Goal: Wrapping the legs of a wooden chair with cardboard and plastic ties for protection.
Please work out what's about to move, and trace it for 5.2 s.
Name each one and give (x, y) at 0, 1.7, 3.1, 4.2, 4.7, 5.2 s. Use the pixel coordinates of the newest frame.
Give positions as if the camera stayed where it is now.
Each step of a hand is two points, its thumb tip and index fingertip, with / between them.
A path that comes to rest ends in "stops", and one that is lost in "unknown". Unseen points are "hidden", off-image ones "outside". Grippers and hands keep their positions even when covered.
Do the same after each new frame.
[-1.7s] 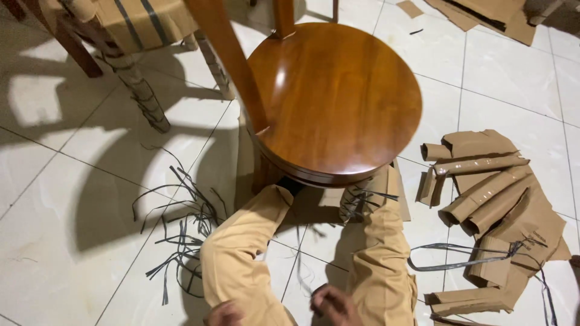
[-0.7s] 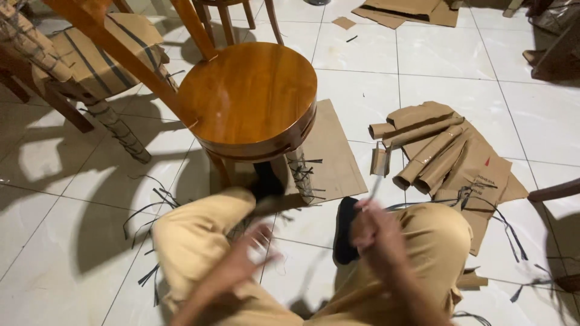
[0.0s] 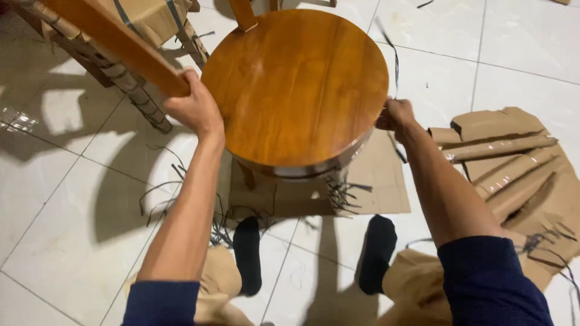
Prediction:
round-seat wooden chair: (295, 91) (309, 74) (321, 77) stops
dark plastic tie: (396, 89) (378, 159) (302, 188) (378, 133) (372, 105) (395, 103)
long curled cardboard strip: (512, 174) (512, 174) (512, 174) (512, 174) (529, 176) (552, 186)
left hand: (194, 75)/(189, 84) outside (298, 196)/(311, 190) (390, 103)/(388, 115) (388, 108)/(385, 122) (410, 123)/(408, 130)
right hand: (384, 102)/(377, 111) (372, 148)/(364, 146) (324, 222)/(322, 213) (527, 247)/(518, 241) (492, 212)/(478, 210) (570, 249)/(562, 247)

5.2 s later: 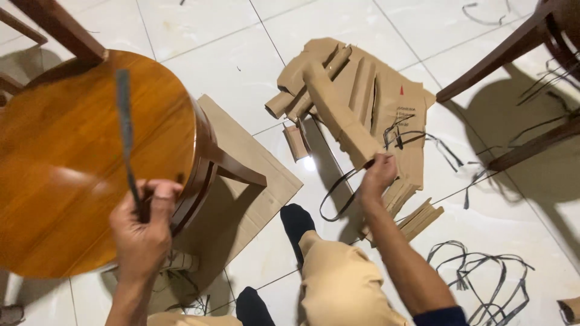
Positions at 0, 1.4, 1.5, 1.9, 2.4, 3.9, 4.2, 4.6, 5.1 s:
dark plastic tie: (133, 186) (209, 258) (223, 261) outside outside outside outside (177, 252) (189, 229)
long curled cardboard strip: (340, 118) (325, 179) (332, 183) (255, 233) (267, 203) (279, 264) (247, 241) (213, 267) (237, 256)
left hand: (168, 190)/(177, 192) (218, 262)/(219, 257) (228, 266)/(227, 259) (23, 303)/(56, 271) (20, 264)/(31, 238) outside outside (190, 289)/(178, 259) (200, 270)/(193, 253)
right hand: (379, 153)/(375, 155) (404, 152)/(399, 138) (375, 178)/(363, 167) (264, 218)/(262, 218) (245, 157)/(250, 152) (221, 213)/(227, 204) (213, 226)/(211, 217) (207, 259)/(192, 264) (217, 245)/(198, 244)

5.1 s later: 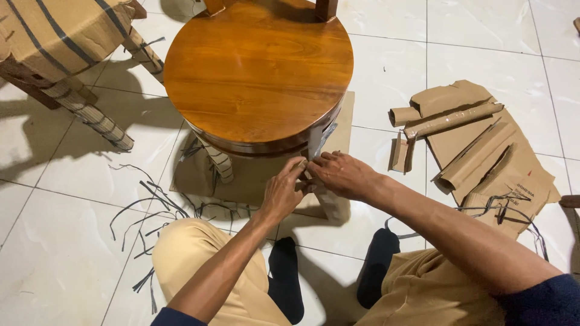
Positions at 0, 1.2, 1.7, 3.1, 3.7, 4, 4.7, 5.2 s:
dark plastic tie: (315, 152) (285, 161) (300, 152) (300, 161) (310, 192) (301, 212) hidden hidden
long curled cardboard strip: (332, 197) (318, 164) (317, 165) (318, 174) (320, 179) (315, 190) (312, 166) (313, 173)
left hand: (302, 187)/(306, 171) (284, 172)/(289, 162) (301, 167)/(299, 155) (313, 170)/(295, 164) (321, 179)/(311, 178) (303, 205)/(300, 209) (315, 184)/(308, 192) (315, 181)/(302, 173)
right hand: (330, 176)/(317, 167) (340, 142)/(342, 131) (316, 156)/(332, 138) (328, 174)/(331, 167) (318, 182)/(328, 174) (313, 187)/(320, 177) (311, 165)/(318, 139) (298, 164)/(301, 150)

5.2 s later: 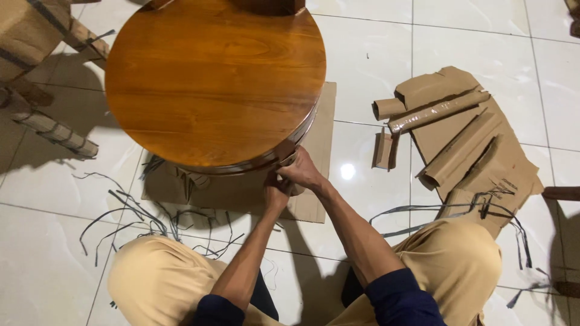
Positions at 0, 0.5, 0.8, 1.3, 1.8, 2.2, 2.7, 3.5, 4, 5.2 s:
dark plastic tie: hidden (280, 179) (279, 178) (254, 186) (291, 176) (283, 173) (284, 175) (298, 149) (276, 191) (290, 181)
long curled cardboard strip: (291, 174) (292, 183) (290, 185) (286, 188) (293, 185) (291, 175) (292, 169) (295, 188) stops
left hand: (295, 180)/(281, 172) (283, 178)/(281, 175) (284, 179)/(279, 179) (247, 195)/(250, 198) (279, 179)/(272, 176) (283, 172)/(277, 175) (282, 181)/(282, 177) (271, 169)/(267, 179) (270, 175)/(263, 178) (269, 178)/(264, 181)
right hand: (272, 169)/(275, 154) (278, 179)/(279, 157) (276, 177)/(277, 155) (274, 180)/(270, 159) (275, 172)/(273, 158) (290, 182)/(295, 153) (289, 176)/(280, 173) (311, 138)/(306, 143) (303, 142)/(302, 150) (323, 134)/(316, 139)

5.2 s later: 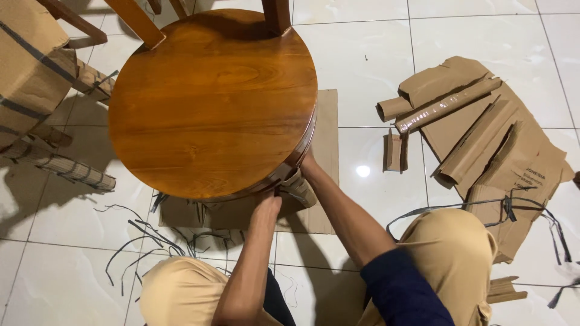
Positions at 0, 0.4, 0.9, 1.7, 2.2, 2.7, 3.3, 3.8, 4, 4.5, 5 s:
dark plastic tie: (288, 183) (281, 186) (278, 186) (281, 186) (282, 183) (285, 189) (286, 188) (284, 187) (281, 188) (279, 197) (277, 200)
left hand: (269, 183)/(265, 186) (272, 183)/(269, 185) (262, 188)/(261, 188) (260, 197)/(252, 196) (267, 191)/(272, 198) (287, 193)/(278, 182) (270, 190)/(277, 178) (282, 185)/(272, 197) (280, 185)/(270, 204) (280, 205)/(283, 214) (291, 214)/(296, 225)
right hand: (310, 133)/(305, 139) (292, 185)/(291, 177) (283, 190)/(281, 188) (290, 191)/(284, 188) (293, 188)/(287, 187) (293, 189)/(286, 185) (293, 192)/(287, 187) (292, 192)/(286, 188) (291, 195)/(286, 191) (288, 189)/(284, 186) (279, 204)/(273, 194)

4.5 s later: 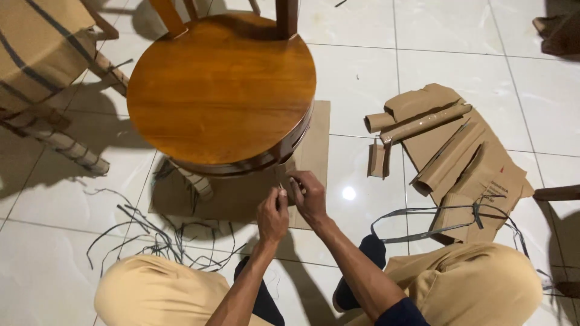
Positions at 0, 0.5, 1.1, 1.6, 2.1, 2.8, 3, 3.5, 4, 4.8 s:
dark plastic tie: (283, 185) (282, 185) (282, 183) (285, 183) (285, 183) (284, 184) (284, 179) (291, 172) (290, 172) (284, 178)
left hand: (283, 191)/(285, 201) (294, 197)/(297, 208) (276, 189)/(283, 179) (277, 189)/(280, 185) (283, 181)/(284, 193) (281, 182)/(285, 184) (269, 182)/(270, 186) (261, 184)/(259, 177) (266, 185)/(269, 184) (282, 177)/(278, 179)
right hand: (291, 178)/(288, 175) (283, 190)/(278, 180) (285, 184)/(286, 191) (289, 182)/(290, 186) (292, 190)/(286, 185) (288, 187)/(288, 185) (295, 178)/(299, 181) (312, 165)/(308, 173) (307, 171)/(307, 161) (292, 182)/(290, 187)

